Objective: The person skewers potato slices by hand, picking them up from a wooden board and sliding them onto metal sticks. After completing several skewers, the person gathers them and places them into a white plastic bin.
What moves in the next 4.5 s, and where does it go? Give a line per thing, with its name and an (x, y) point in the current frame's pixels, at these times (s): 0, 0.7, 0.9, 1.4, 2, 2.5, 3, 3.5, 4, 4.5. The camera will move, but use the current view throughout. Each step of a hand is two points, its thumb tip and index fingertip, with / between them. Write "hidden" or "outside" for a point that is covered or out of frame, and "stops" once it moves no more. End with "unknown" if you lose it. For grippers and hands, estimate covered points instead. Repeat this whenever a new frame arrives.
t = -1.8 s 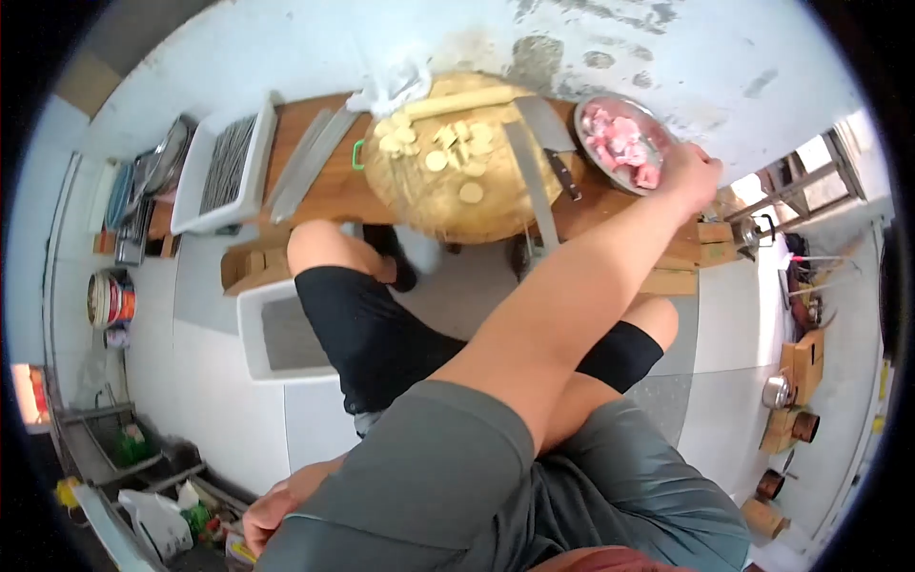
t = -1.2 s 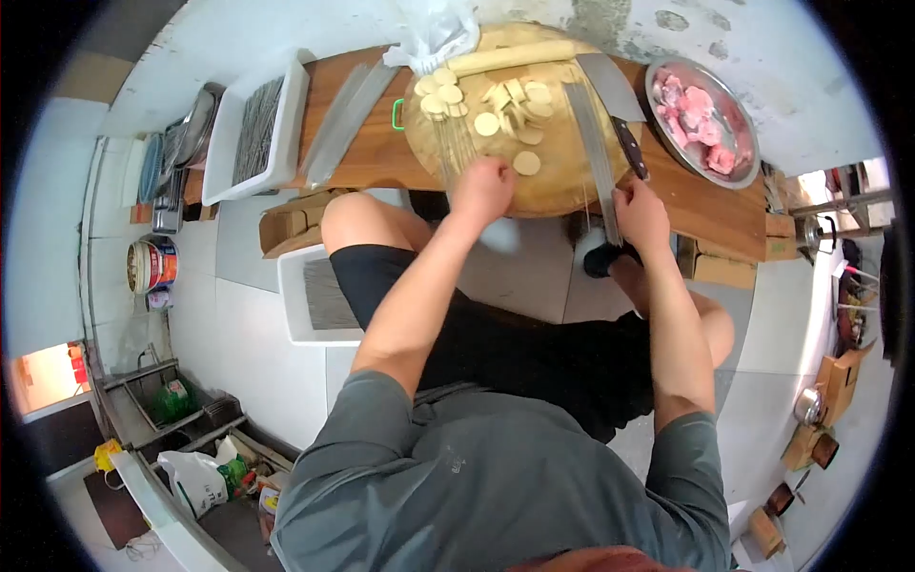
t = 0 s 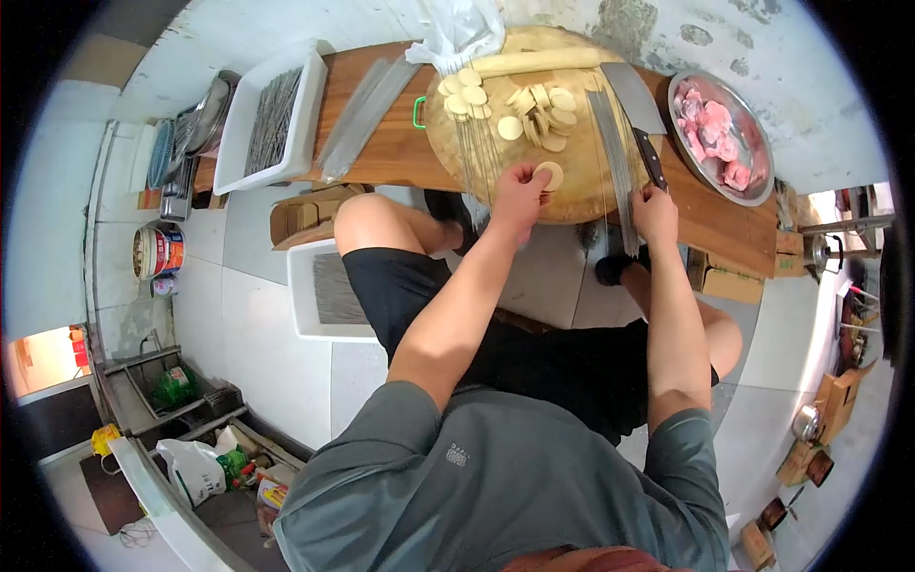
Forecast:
round potato slice: (549, 176) (535, 174) (538, 163) (536, 130) (523, 114) (515, 107) (523, 111) (533, 119) (533, 123) (545, 130)
pair of thin metal skewers: hidden (622, 176) (606, 208) (575, 228) stops
left hand: (548, 169)/(547, 170) (527, 172)/(533, 169) (528, 161)/(536, 158) (526, 129)/(535, 122) (509, 116)/(522, 109) (504, 112)/(515, 104) (512, 114)/(520, 105) (526, 122)/(535, 114) (518, 120)/(534, 117) (532, 130)/(544, 127)
right hand: (637, 192)/(644, 194) (641, 195)/(646, 195) (624, 229)/(621, 222) (578, 270)/(579, 260) (581, 268)/(581, 258) (581, 271)/(581, 264) (577, 272)/(577, 267) (573, 272)/(572, 269) stops

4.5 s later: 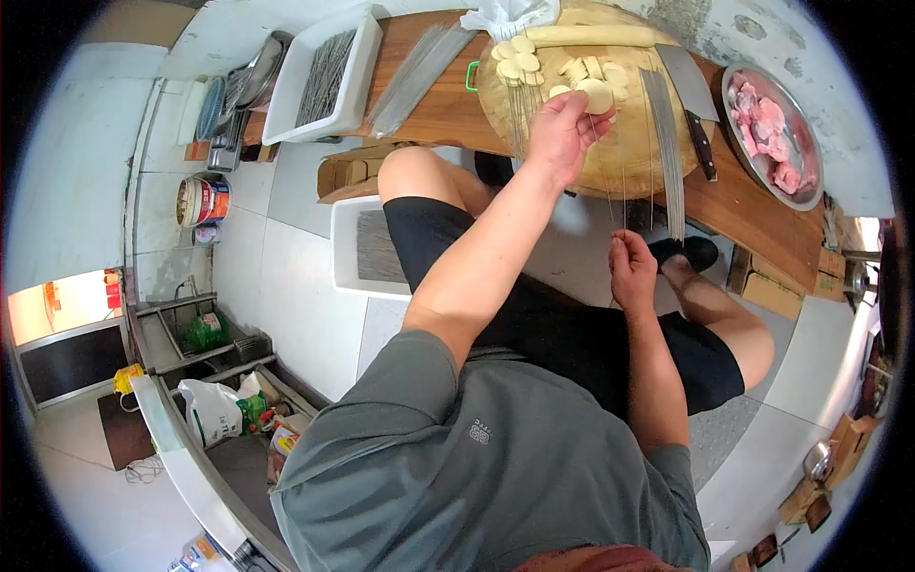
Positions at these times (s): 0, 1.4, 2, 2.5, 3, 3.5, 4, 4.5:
round potato slice: (593, 96) (611, 128) (624, 141) (617, 139) (619, 148) (633, 144) (619, 149) (627, 149)
pair of thin metal skewers: (616, 203) (622, 203) (635, 201) (629, 198) (625, 200) (636, 196) (624, 196) (631, 199)
round potato slice: hidden hidden hidden hidden hidden hidden (582, 113) (597, 140)
left hand: (580, 94)/(592, 93) (598, 116)/(609, 118) (589, 116)/(593, 120) (618, 134)/(622, 141) (615, 143)/(618, 152) (575, 89)/(571, 100) (573, 103)/(567, 98) (579, 112)/(580, 110)
right hand: (614, 241)/(611, 238) (620, 238)/(616, 235) (631, 230)/(626, 226) (628, 226)/(623, 223) (625, 227)/(615, 230) (633, 225)/(623, 227) (623, 229)/(616, 228) (630, 231)/(623, 229)

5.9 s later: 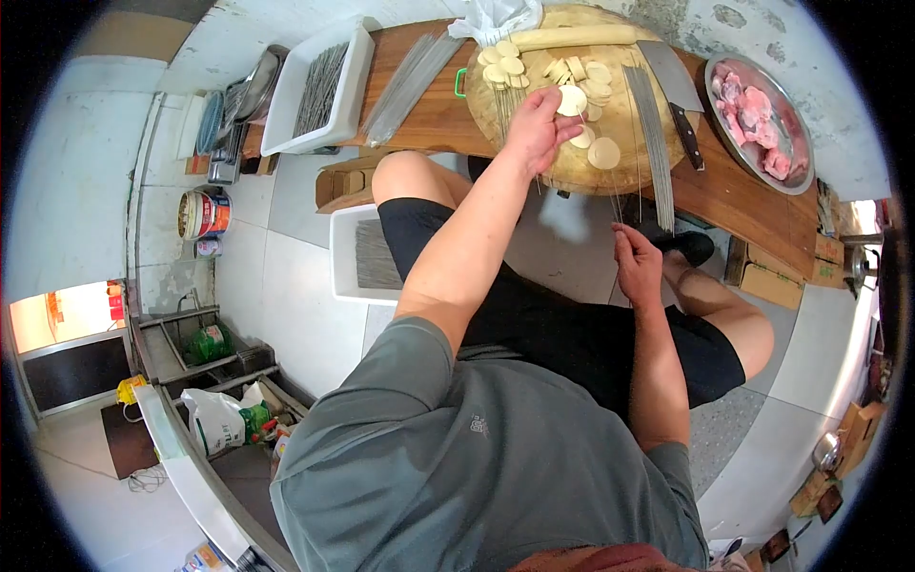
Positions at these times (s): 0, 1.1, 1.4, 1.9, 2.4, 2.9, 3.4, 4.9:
round potato slice: (570, 100) (564, 93) (565, 93) (573, 95) (578, 101) (581, 101) (582, 103) (605, 120)
left hand: (555, 90)/(568, 94) (556, 95)/(563, 90) (558, 97)/(566, 91) (568, 101)/(573, 93) (576, 106)/(583, 103) (567, 93)/(580, 99) (570, 99)/(579, 100) (609, 135)/(610, 123)

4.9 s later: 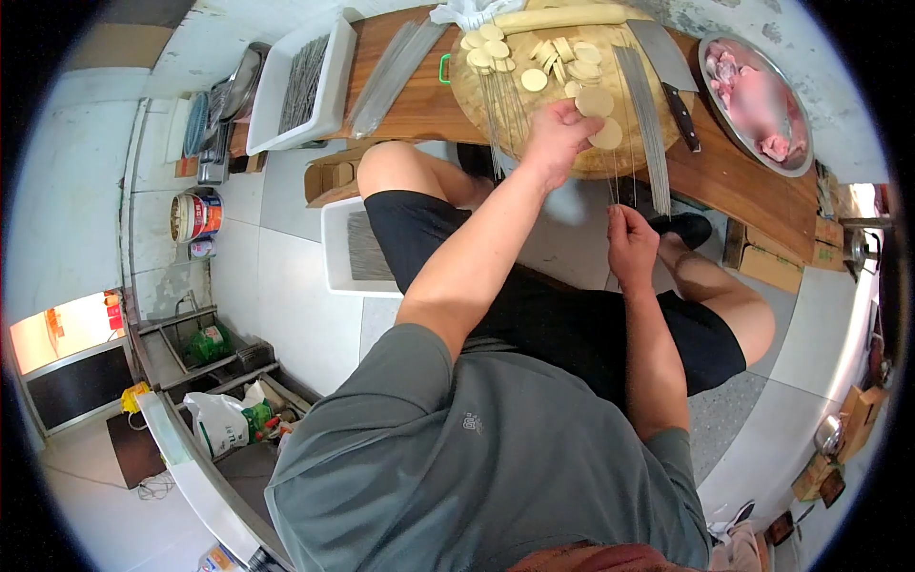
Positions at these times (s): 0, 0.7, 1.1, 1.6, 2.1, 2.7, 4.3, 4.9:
round potato slice: (605, 133) (610, 141) (611, 146) (615, 143) (614, 146) (612, 148) (616, 154) (615, 158)
round potato slice: (595, 102) (599, 101) (599, 106) (605, 113) (606, 114) (602, 117) (608, 123) (608, 126)
pair of thin metal skewers: (612, 182) (620, 184) (620, 187) (625, 184) (623, 184) (619, 187) (622, 189) (628, 200)
left hand: (599, 117)/(599, 105) (606, 119)/(608, 111) (580, 97)/(587, 99) (586, 103)/(594, 105) (606, 134)/(611, 133) (592, 118)/(600, 122) (605, 507)/(618, 473) (258, 525)/(273, 533)

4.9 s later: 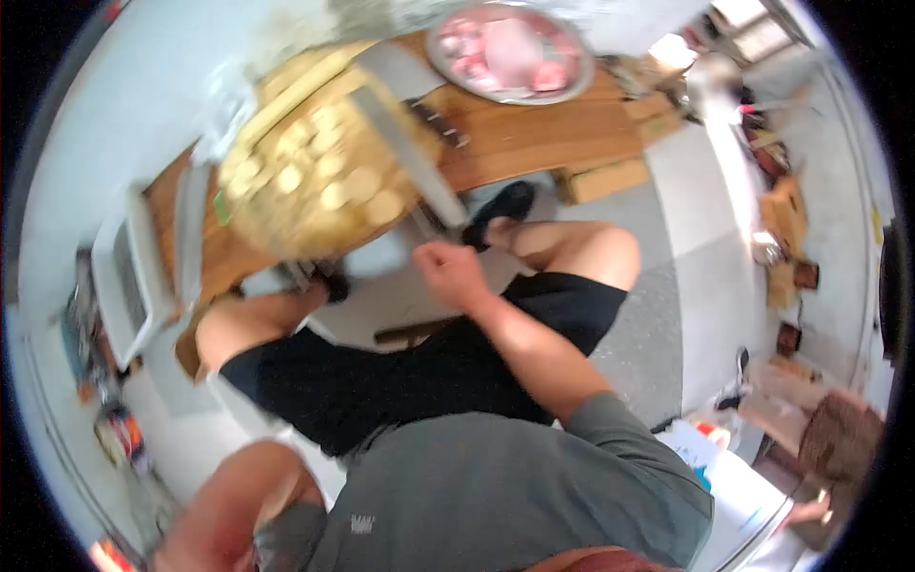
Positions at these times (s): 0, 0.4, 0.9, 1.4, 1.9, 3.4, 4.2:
round potato slice: (383, 207) (381, 207) (378, 206) (367, 219) (319, 215) (267, 190) (269, 194)
round potato slice: (362, 183) (359, 182) (355, 181) (344, 197) (296, 196) (255, 168) (251, 174)
pair of thin metal skewers: (416, 236) (413, 234) (409, 232) (398, 241) (378, 254) hidden (368, 261)

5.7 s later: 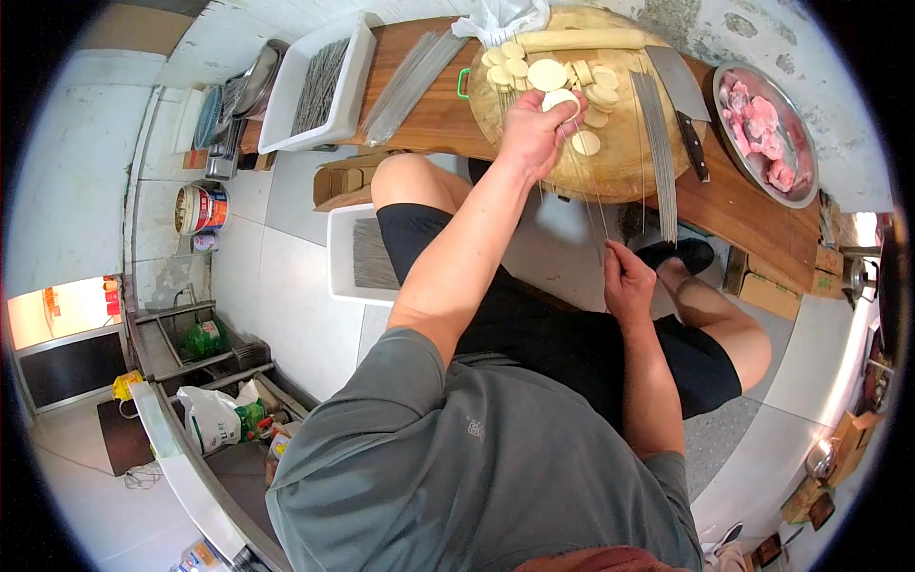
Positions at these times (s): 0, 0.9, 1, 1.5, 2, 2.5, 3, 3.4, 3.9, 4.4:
round potato slice: (560, 104) (572, 116) (574, 120) (577, 125) (584, 132) (583, 133) (584, 140) (589, 144) (590, 150) (596, 158)
round potato slice: (546, 76) (558, 85) (560, 86) (561, 90) (570, 97) (567, 97) (573, 105) (579, 110) (584, 118) (591, 126)
left hand: (575, 103)/(571, 90) (577, 107)/(583, 103) (580, 110)/(585, 106) (577, 108)/(585, 108) (583, 113)/(593, 117) (575, 103)/(587, 101) (577, 108)/(589, 107) (585, 107)/(594, 107) (580, 101)/(592, 102) (590, 110)/(604, 117)

